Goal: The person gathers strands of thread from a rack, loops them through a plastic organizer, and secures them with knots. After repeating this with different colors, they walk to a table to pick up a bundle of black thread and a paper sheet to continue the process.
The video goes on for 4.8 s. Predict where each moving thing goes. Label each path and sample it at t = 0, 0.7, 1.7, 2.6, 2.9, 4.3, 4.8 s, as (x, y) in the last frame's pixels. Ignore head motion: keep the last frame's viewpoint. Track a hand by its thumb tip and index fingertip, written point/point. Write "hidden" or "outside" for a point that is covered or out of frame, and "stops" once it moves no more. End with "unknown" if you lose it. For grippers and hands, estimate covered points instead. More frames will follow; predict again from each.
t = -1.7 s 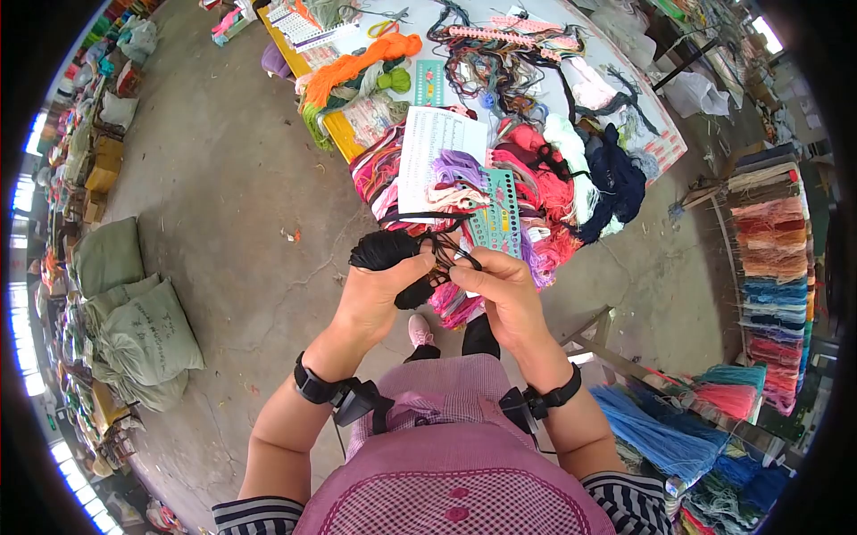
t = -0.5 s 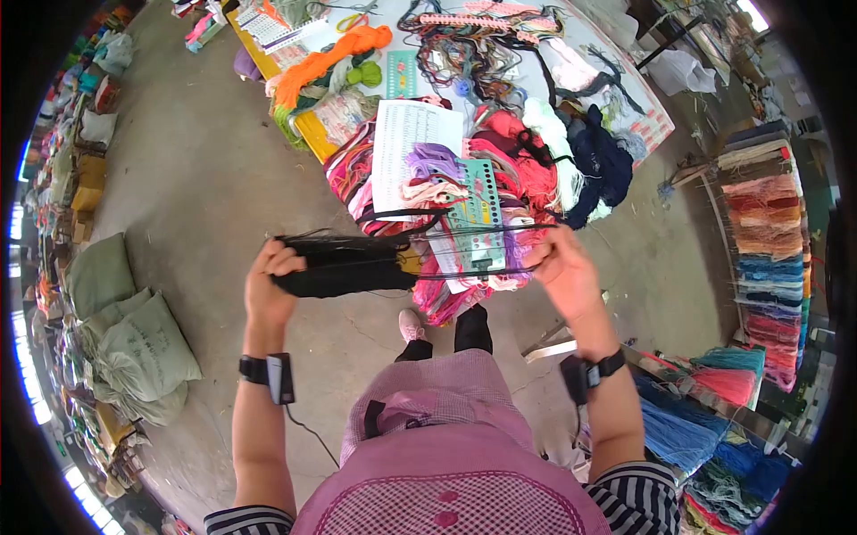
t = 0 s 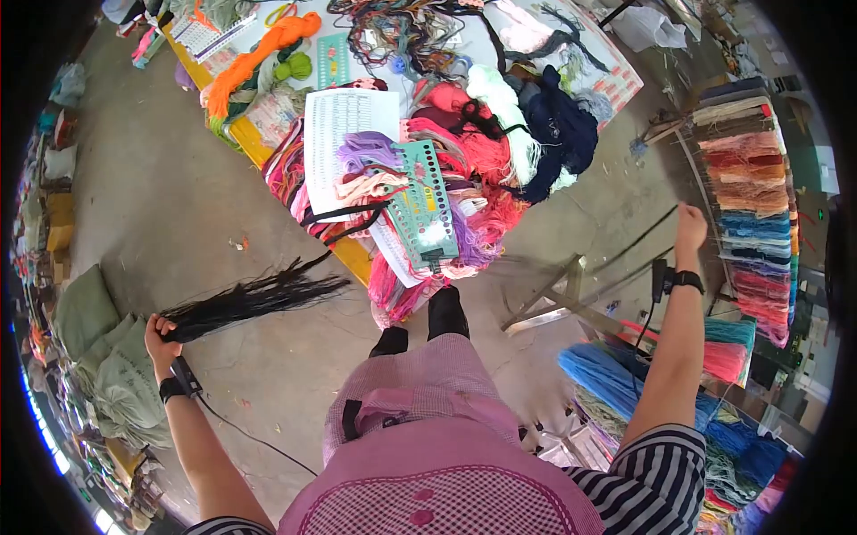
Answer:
thick black thread bundle: (234, 302) (340, 224) (339, 220) (353, 218) (306, 229) (493, 345) (542, 253)
thin lock of black thread strands: (632, 247) (418, 198) (414, 206) (413, 210) (352, 213) stops
left hand: (153, 311)/(155, 312) (399, 193)/(404, 206) (392, 194)/(391, 193) (406, 203)/(401, 204) (306, 195)/(301, 219) (509, 412)/(535, 351) (561, 258)/(545, 246)
right hand: (681, 202)/(685, 208) (421, 195)/(424, 191) (415, 203)/(419, 190) (405, 212)/(413, 182) (407, 205)/(413, 185) (510, 322)/(463, 310) (566, 252)/(558, 256)

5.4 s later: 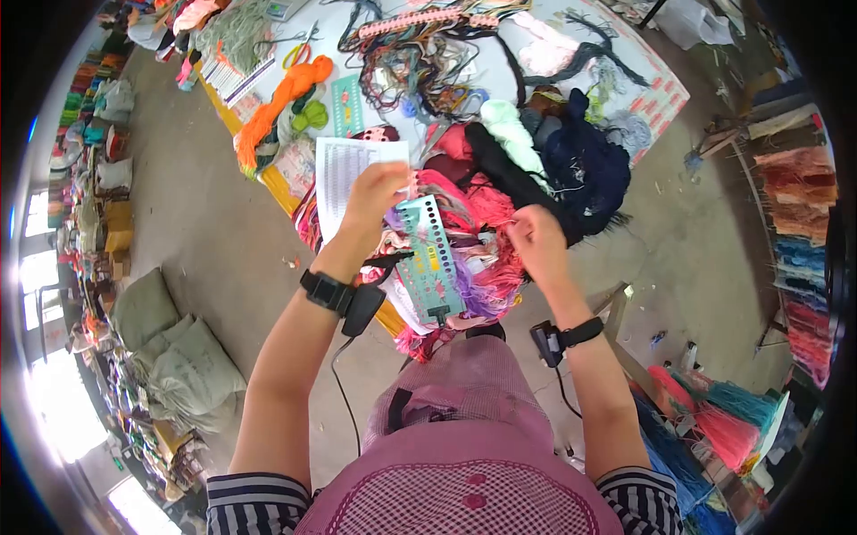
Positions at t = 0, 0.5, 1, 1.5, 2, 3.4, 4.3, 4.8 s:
thin lock of black thread strands: (386, 261) (386, 261) (345, 272) (349, 261) (343, 276) (388, 282) (401, 326) (476, 523)
teal plastic thread organizer: (428, 258) (427, 262) (390, 287) (400, 271) (389, 301) (422, 294) (467, 410) outside
black binder clip: (438, 314) (442, 319) (400, 361) (424, 344) (438, 269) (418, 222) (490, 337) outside
printed white paper sheet: (351, 181) (351, 181) (351, 181) (351, 181) (351, 181) (351, 181) (355, 199) (363, 277)
left hand: (404, 178)/(405, 167) (402, 273)/(409, 270) (361, 265)/(375, 266) (373, 253)/(377, 247) (373, 291)/(375, 281) (342, 238)/(345, 241) (311, 193)/(321, 187) (351, 294)/(359, 263)
right hand: (512, 229)/(518, 218) (438, 279)/(452, 263) (403, 319)/(401, 306) (417, 351)/(413, 343) (443, 279)/(435, 258) (414, 308)/(421, 291) (453, 436)/(468, 409) outside

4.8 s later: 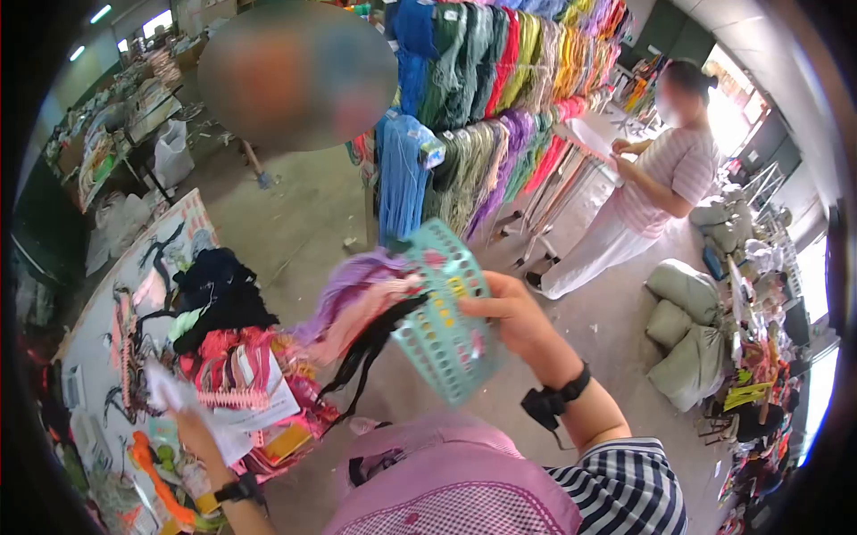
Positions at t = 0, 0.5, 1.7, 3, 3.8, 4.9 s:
thin lock of black thread strands: (371, 337) (585, 360) hidden (695, 186) (657, 118) (629, 132)
teal plastic thread organizer: (445, 310) (628, 354) (725, 327) (705, 188) (668, 113) (622, 120)
black binder clip: (398, 245) (644, 309) hidden (705, 167) (667, 96) (623, 116)
printed white paper sheet: (185, 405) (641, 278) (747, 272) (689, 160) (656, 112) (645, 127)
left hand: (190, 414)/(168, 396) (619, 332)/(620, 324) (735, 267)/(736, 262) (674, 158)/(673, 157) (642, 120)/(638, 120) (636, 157)/(634, 159)
right hand: (461, 306)/(448, 286) (642, 366)/(638, 354) (732, 322)/(731, 320) (711, 185)/(709, 181) (676, 115)/(671, 109) (620, 115)/(618, 114)

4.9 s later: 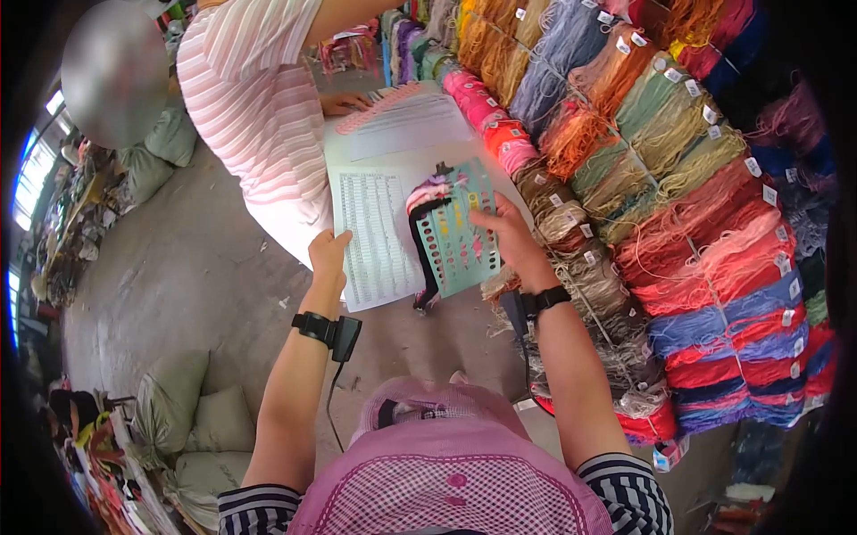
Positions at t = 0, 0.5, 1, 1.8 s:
thin lock of black thread strands: (419, 245) (421, 255) (421, 251) (474, 210)
teal plastic thread organizer: (459, 230) (457, 230) (456, 234) (507, 153)
black binder clip: (442, 173) (423, 176) (429, 177) hidden
left hand: (349, 233)/(351, 234) (377, 251)/(369, 224) (393, 260)/(385, 227) (394, 260)/(391, 226)
right hand: (473, 216)/(469, 198) (469, 213)/(473, 193) (459, 224)/(462, 201) (529, 163)/(508, 137)

